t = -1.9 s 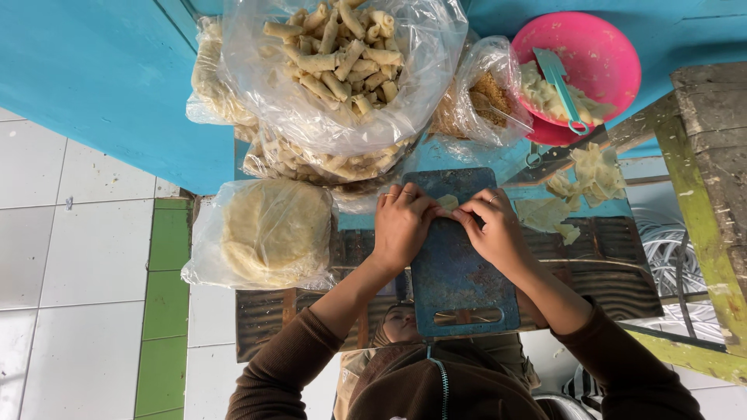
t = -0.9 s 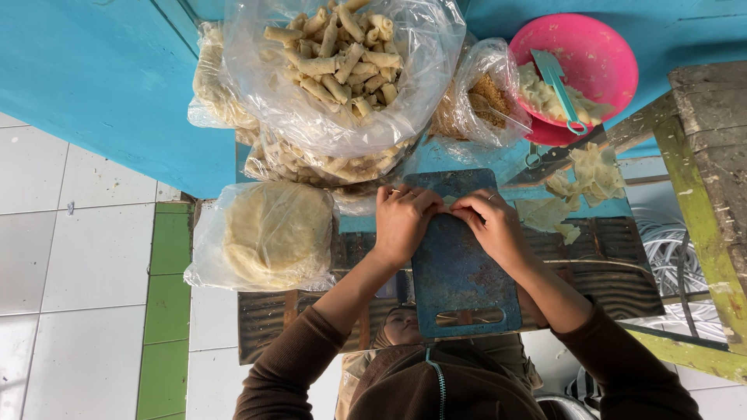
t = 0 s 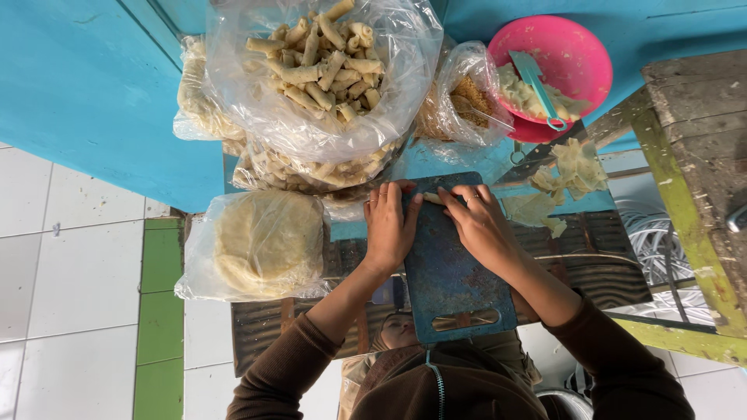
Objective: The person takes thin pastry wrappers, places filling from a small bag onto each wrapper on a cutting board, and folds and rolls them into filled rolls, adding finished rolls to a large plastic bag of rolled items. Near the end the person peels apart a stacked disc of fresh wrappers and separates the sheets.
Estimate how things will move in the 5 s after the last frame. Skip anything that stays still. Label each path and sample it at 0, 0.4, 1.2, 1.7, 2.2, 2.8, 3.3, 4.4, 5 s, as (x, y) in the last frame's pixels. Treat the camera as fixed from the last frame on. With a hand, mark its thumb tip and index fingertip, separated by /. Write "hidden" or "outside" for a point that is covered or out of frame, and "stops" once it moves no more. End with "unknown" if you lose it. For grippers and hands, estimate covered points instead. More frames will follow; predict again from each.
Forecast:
small filled pastry roll: (433, 198) (525, 80) hidden hidden hidden hidden hidden hidden hidden
torn wrapper piece: (528, 209) (528, 209) (513, 197) (436, 183) (425, 192) (425, 202) stops
left hand: (419, 197)/(410, 186) (442, 210)/(430, 189) (461, 275)/(465, 231) (414, 183)/(435, 186) (418, 197)/(419, 193) (421, 200)/(416, 195) (417, 199)/(414, 196) (431, 208)/(418, 197) (418, 198)/(404, 182)
right hand: (452, 213)/(441, 190) (533, 98)/(554, 92) (515, 191)/(519, 183) (443, 177)/(440, 157) (445, 181)/(439, 160) (440, 194)/(429, 183) (440, 197)/(435, 194) stops

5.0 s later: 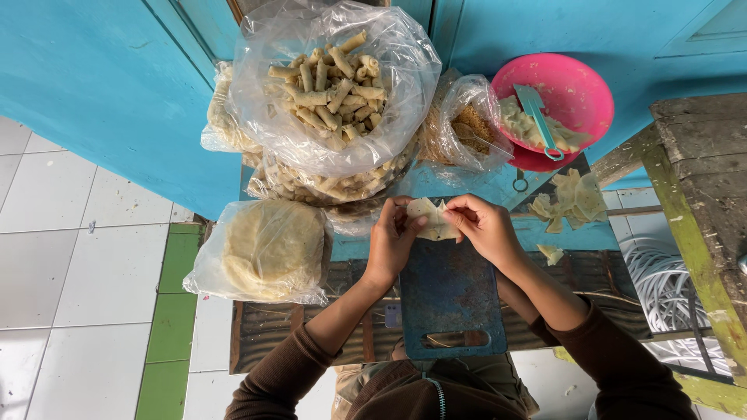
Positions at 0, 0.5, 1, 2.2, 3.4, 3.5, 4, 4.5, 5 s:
torn wrapper piece: (433, 219) (441, 225) (437, 224) (532, 212) (546, 222) stops
clear plastic bag of round wrappers: (268, 251) (268, 251) (268, 251) (268, 251) (268, 251) (274, 248) (280, 270) (324, 310) (346, 298)
left hand: (426, 219)/(414, 202) (429, 221)/(422, 204) (429, 222)/(423, 207) (435, 228)/(427, 204) (223, 287)/(210, 273) (234, 267)/(240, 258) (281, 291)/(257, 257) (343, 284)/(350, 266) (323, 269)/(328, 244)
right hand: (446, 215)/(446, 212) (462, 224)/(461, 222) (452, 216)/(451, 213) (528, 202)/(524, 165) (382, 246)/(370, 230) (356, 238)/(349, 215) (348, 259)/(341, 217) (352, 257)/(339, 234) (566, 198)/(570, 185)

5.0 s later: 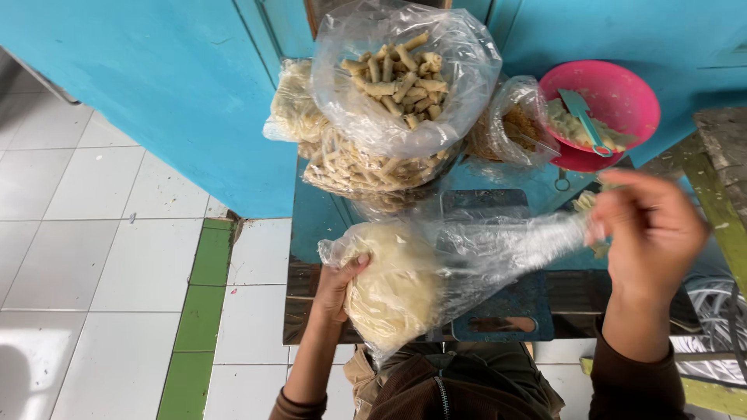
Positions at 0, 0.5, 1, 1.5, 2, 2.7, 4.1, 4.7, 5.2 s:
clear plastic bag of round wrappers: (394, 282) (402, 284) (403, 287) (408, 288) (410, 292) (421, 287) (454, 310) (451, 314) (437, 293)
left hand: (365, 260)/(367, 239) (367, 268)/(352, 239) (365, 276)/(355, 251) (368, 290)/(360, 262) (372, 302)/(363, 267) (363, 303)/(379, 244) (419, 300)/(426, 273) (415, 309)/(431, 285) (392, 293)/(388, 265)
right hand: (615, 194)/(622, 181) (547, 239)/(548, 226) (540, 263)/(520, 248) (537, 280)/(512, 236) (532, 286)/(497, 280) (445, 305)/(413, 261) (479, 347)/(467, 330) (484, 344)/(467, 327) (495, 340)/(471, 303)

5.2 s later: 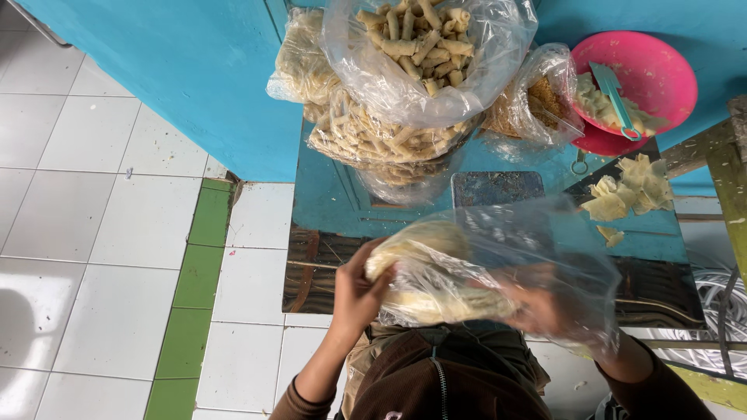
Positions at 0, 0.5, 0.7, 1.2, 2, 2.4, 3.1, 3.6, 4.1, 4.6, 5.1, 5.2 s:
clear plastic bag of round wrappers: (444, 271) (291, 277) (246, 280) (375, 289) (343, 206) stops
stacked disc of pastry wrappers: (461, 297) (539, 204) (515, 219) (512, 213) (512, 213) (500, 190) (498, 203) (501, 179) (468, 227) stops
left hand: (395, 266)/(392, 238) (239, 290)/(228, 276) (211, 317)/(198, 292) (310, 282)/(325, 257) (295, 197)/(275, 178) (481, 185)/(458, 155) (493, 211)/(463, 151) (414, 171)/(465, 171) (406, 203)/(458, 196) (408, 216)/(455, 206) stops
right hand: (496, 318)/(474, 281) (568, 211)/(571, 187) (536, 215)/(555, 191) (422, 250)/(382, 236) (479, 322)/(481, 288) (535, 179)/(529, 165) (508, 186)/(518, 144) (491, 226)/(511, 202) (488, 248)/(491, 238) (459, 271)/(466, 256) (461, 256)/(469, 247) (464, 255)/(468, 248)

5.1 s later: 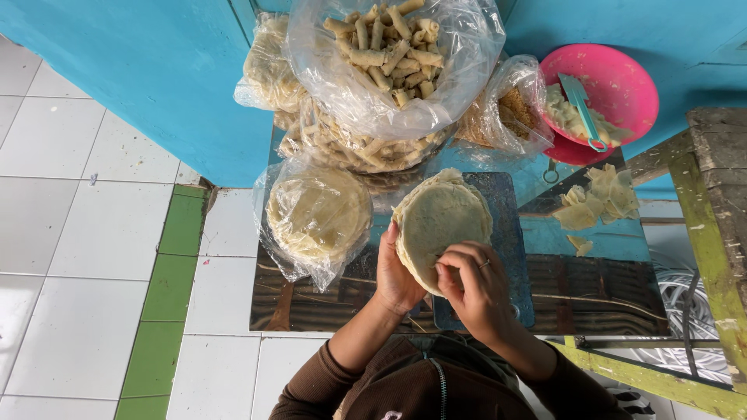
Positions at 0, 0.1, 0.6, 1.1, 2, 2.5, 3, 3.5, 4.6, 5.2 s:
left hand: (387, 223)/(429, 210) (387, 222)/(429, 211) (387, 224)/(429, 213) (386, 228)/(419, 215) (394, 233)/(424, 218) (391, 230)/(424, 216) (380, 234)/(421, 222) (381, 234)/(419, 221) (381, 234)/(419, 221) (371, 226)/(426, 217)
right hand: (437, 266)/(444, 256) (440, 265)/(444, 257) (468, 247)/(466, 239) (434, 266)/(438, 257) (452, 255)/(456, 248) (462, 243)/(462, 235) (429, 293)/(427, 280) (475, 269)/(478, 263) (574, 232)/(582, 229) (454, 304)/(450, 283)

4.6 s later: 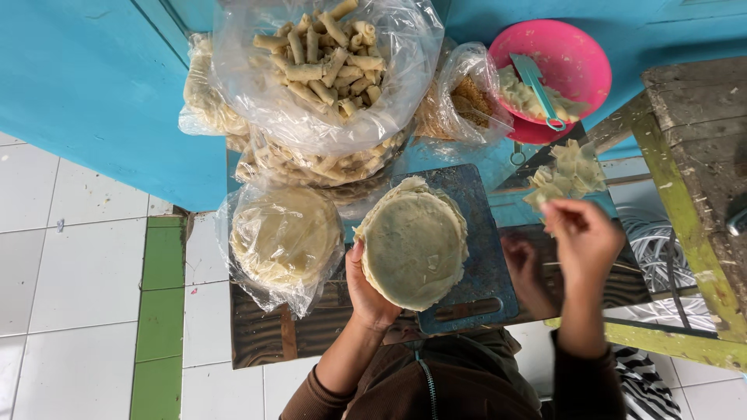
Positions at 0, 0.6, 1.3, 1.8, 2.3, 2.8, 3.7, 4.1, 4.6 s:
stacked disc of pastry wrappers: (412, 245) (413, 243) (414, 241) (412, 240) (415, 239) (417, 242) (400, 238) (376, 268) (383, 262)
left hand: (356, 242)/(393, 221) (345, 236)/(399, 217) (351, 226)/(400, 211) (352, 225)/(401, 211) (350, 225)/(404, 210) (357, 226)/(409, 214) (390, 272)/(378, 208) (381, 297)/(340, 230) (396, 285)/(365, 239)
right hand: (547, 208)/(554, 204) (437, 301)/(429, 282) (434, 271)/(437, 267) (427, 289)/(423, 273) (430, 269)/(428, 270) (407, 274)/(412, 253) (410, 248)/(420, 238) (398, 278)/(408, 270) (392, 299)/(402, 270)

